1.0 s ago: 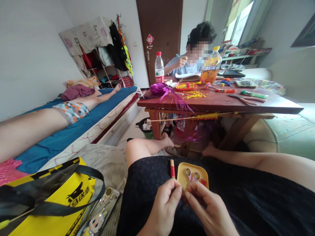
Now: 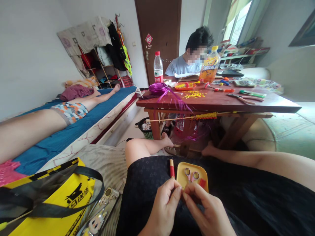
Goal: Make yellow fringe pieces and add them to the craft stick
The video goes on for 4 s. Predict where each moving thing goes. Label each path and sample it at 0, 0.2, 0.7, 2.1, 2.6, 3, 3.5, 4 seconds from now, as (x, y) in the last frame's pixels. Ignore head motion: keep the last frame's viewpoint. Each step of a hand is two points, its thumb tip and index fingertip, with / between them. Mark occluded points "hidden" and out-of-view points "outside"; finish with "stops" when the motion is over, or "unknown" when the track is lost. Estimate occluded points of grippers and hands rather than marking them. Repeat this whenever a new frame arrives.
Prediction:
left hand: (183, 185)/(183, 198) (182, 186)/(183, 198) (185, 187)/(184, 200) (184, 188)/(184, 202) stops

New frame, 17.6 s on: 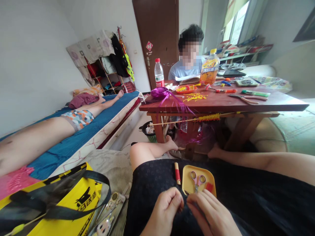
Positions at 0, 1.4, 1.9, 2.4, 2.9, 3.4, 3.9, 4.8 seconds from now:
left hand: (182, 192)/(182, 210) (173, 192)/(176, 187) (180, 197)/(181, 204) (185, 205)/(183, 211) (185, 203)/(184, 213) (183, 203)/(182, 212) (181, 202)/(181, 211) (181, 186)/(179, 200)
right hand: (193, 202)/(188, 209) (187, 196)/(188, 202) (189, 200)/(189, 204) (191, 206)/(190, 208) (193, 207)/(191, 206) (193, 207)/(192, 212) (192, 208)/(191, 212) (198, 191)/(201, 193)

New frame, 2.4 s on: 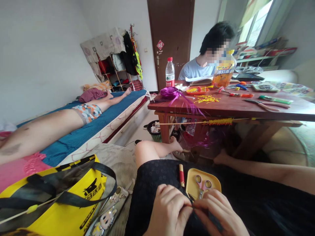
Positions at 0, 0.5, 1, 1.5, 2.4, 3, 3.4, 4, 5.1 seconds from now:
red lighter: hidden hidden hidden hidden hidden (210, 185) (215, 179) (210, 191) (216, 191)
small yellow fringe piece: hidden hidden hidden hidden hidden (192, 203) (192, 204) (196, 214) (200, 222)
left hand: (193, 206)/(190, 212) (193, 204)/(190, 213) (190, 203)/(189, 212) (188, 203)/(188, 211) (190, 186)/(187, 200) (193, 192)/(193, 212) (192, 193)/(192, 213) (197, 204)/(195, 226) (200, 209)/(197, 232)
right hand: (199, 208)/(197, 209) (201, 209)/(199, 207) (201, 209)/(200, 214) (200, 209)/(199, 214) (202, 194)/(205, 196) (209, 190)/(200, 189) (212, 171)/(197, 170) (205, 180)/(195, 199) (202, 181)/(199, 200)

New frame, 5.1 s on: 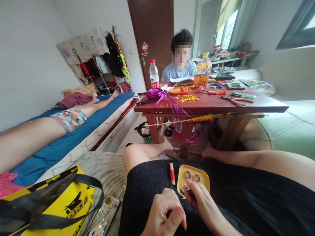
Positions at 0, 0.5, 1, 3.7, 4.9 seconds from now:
red lighter: hidden (192, 180) (195, 190) stops
small yellow fringe piece: (184, 223) (177, 213) (171, 207) (181, 181) (185, 181)
left hand: (182, 210)/(183, 233) (176, 201)/(178, 225) (168, 193)/(171, 217) (177, 172)/(179, 177) (187, 181)/(185, 191)
right hand: (187, 180)/(186, 199) (200, 184)/(195, 183) (184, 199)/(187, 200) (198, 183)/(190, 184) (194, 179)/(187, 179)

